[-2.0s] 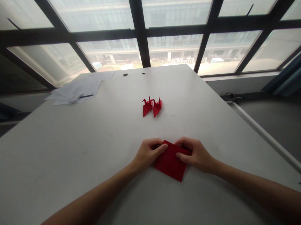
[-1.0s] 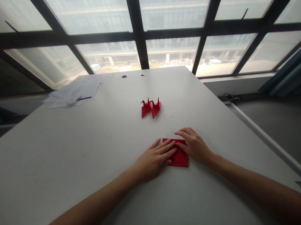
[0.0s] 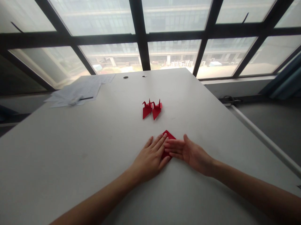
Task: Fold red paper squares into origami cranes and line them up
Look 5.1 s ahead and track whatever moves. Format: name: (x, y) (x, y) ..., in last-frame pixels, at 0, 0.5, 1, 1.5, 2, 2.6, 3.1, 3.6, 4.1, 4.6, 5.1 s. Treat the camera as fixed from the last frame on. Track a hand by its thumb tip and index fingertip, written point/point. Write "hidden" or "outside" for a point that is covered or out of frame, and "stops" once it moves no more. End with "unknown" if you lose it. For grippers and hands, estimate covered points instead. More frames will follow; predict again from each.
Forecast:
left hand: (170, 157)/(171, 139) (171, 160)/(169, 138) (171, 158)/(170, 146) (173, 168)/(172, 144) (172, 164)/(168, 141) (170, 163)/(175, 146) (171, 163)/(176, 147) (171, 163)/(171, 140) (171, 162)/(173, 143) (170, 163)/(175, 149) (170, 162)/(172, 153)
right hand: (187, 132)/(168, 141) (172, 159)/(167, 139) (178, 147)/(176, 138) (179, 150)/(174, 136) (175, 156)/(176, 137) (184, 144)/(180, 138) (183, 145)/(178, 135) (177, 153)/(170, 143) (178, 150)/(171, 141) (177, 147)/(173, 135) (176, 149)/(171, 136)

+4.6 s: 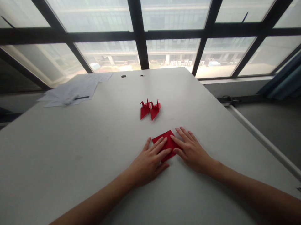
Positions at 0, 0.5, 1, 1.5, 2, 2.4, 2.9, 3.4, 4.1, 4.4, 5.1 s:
folded red paper square: (167, 145) (167, 145) (163, 147) (163, 148) (163, 148) (163, 149) (163, 148) (163, 148) (163, 148) (163, 149) (168, 153)
left hand: (168, 164)/(173, 151) (168, 164)/(169, 155) (164, 156)/(170, 146) (164, 155)/(168, 148) (164, 156)/(170, 148) (163, 156)/(170, 149) (167, 159)/(172, 146) (167, 159)/(171, 146) (168, 160)/(172, 146) (165, 156)/(170, 148) (164, 155)/(169, 149)
right hand: (175, 148)/(171, 136) (174, 150)/(169, 137) (177, 146)/(171, 139) (176, 150)/(170, 142) (176, 150)/(170, 141) (175, 150)/(169, 140) (175, 151)/(169, 140) (176, 146)/(175, 133) (174, 153)/(168, 140) (174, 152)/(168, 140) (172, 158)/(168, 141)

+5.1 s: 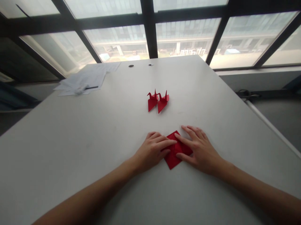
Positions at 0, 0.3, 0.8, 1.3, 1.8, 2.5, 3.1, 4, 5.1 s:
left hand: (170, 150)/(176, 144) (171, 151)/(177, 149) (173, 157)/(169, 157) (174, 156)/(176, 155) (175, 156)/(173, 158) (176, 157)/(173, 159) stops
right hand: (179, 154)/(175, 135) (179, 154)/(175, 135) (178, 154)/(175, 135) (179, 153)/(176, 135) (182, 146)/(175, 135) stops

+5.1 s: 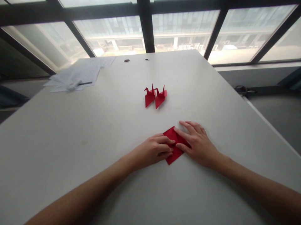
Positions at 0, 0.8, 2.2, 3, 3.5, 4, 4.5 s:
left hand: (173, 153)/(172, 156) (173, 153)/(178, 154) (173, 151)/(177, 154) (165, 141)/(174, 138) (163, 146)/(176, 148) (160, 139)/(171, 144) (163, 146)/(171, 152)
right hand: (178, 142)/(175, 130) (180, 143)/(175, 135) (190, 160)/(178, 151) (185, 157)/(176, 144) (184, 160)/(176, 147) (184, 162)/(173, 152) (183, 161)/(174, 152)

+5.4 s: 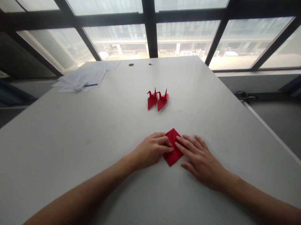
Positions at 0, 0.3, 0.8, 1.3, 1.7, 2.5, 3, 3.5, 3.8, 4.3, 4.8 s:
folded red paper square: (173, 146) (173, 146) (173, 147) (170, 135) (172, 137) (174, 138) stops
left hand: (166, 149)/(174, 153) (166, 149)/(174, 154) (167, 150)/(173, 154) (164, 143)/(170, 137) (172, 151)/(173, 136) (168, 148)/(177, 138) (170, 149)/(177, 143) (171, 149)/(177, 142) (170, 150)/(178, 144) stops
right hand: (183, 161)/(175, 144) (181, 147)/(174, 134) (183, 141)/(175, 134) (183, 140)/(180, 133) (179, 156)/(179, 156) (187, 142)/(183, 140) (185, 137)/(184, 140) (178, 134)/(173, 126) (177, 134)/(173, 126) (180, 131)/(174, 123) (179, 131)/(174, 121)

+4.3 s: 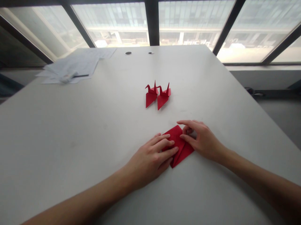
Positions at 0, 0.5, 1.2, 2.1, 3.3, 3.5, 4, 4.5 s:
right hand: (183, 135)/(177, 125) (182, 134)/(177, 123) (182, 134)/(176, 123) (187, 133)/(185, 116) (182, 184)/(176, 166) (181, 185)/(175, 166) (183, 183)/(174, 168) (184, 180)/(175, 164)

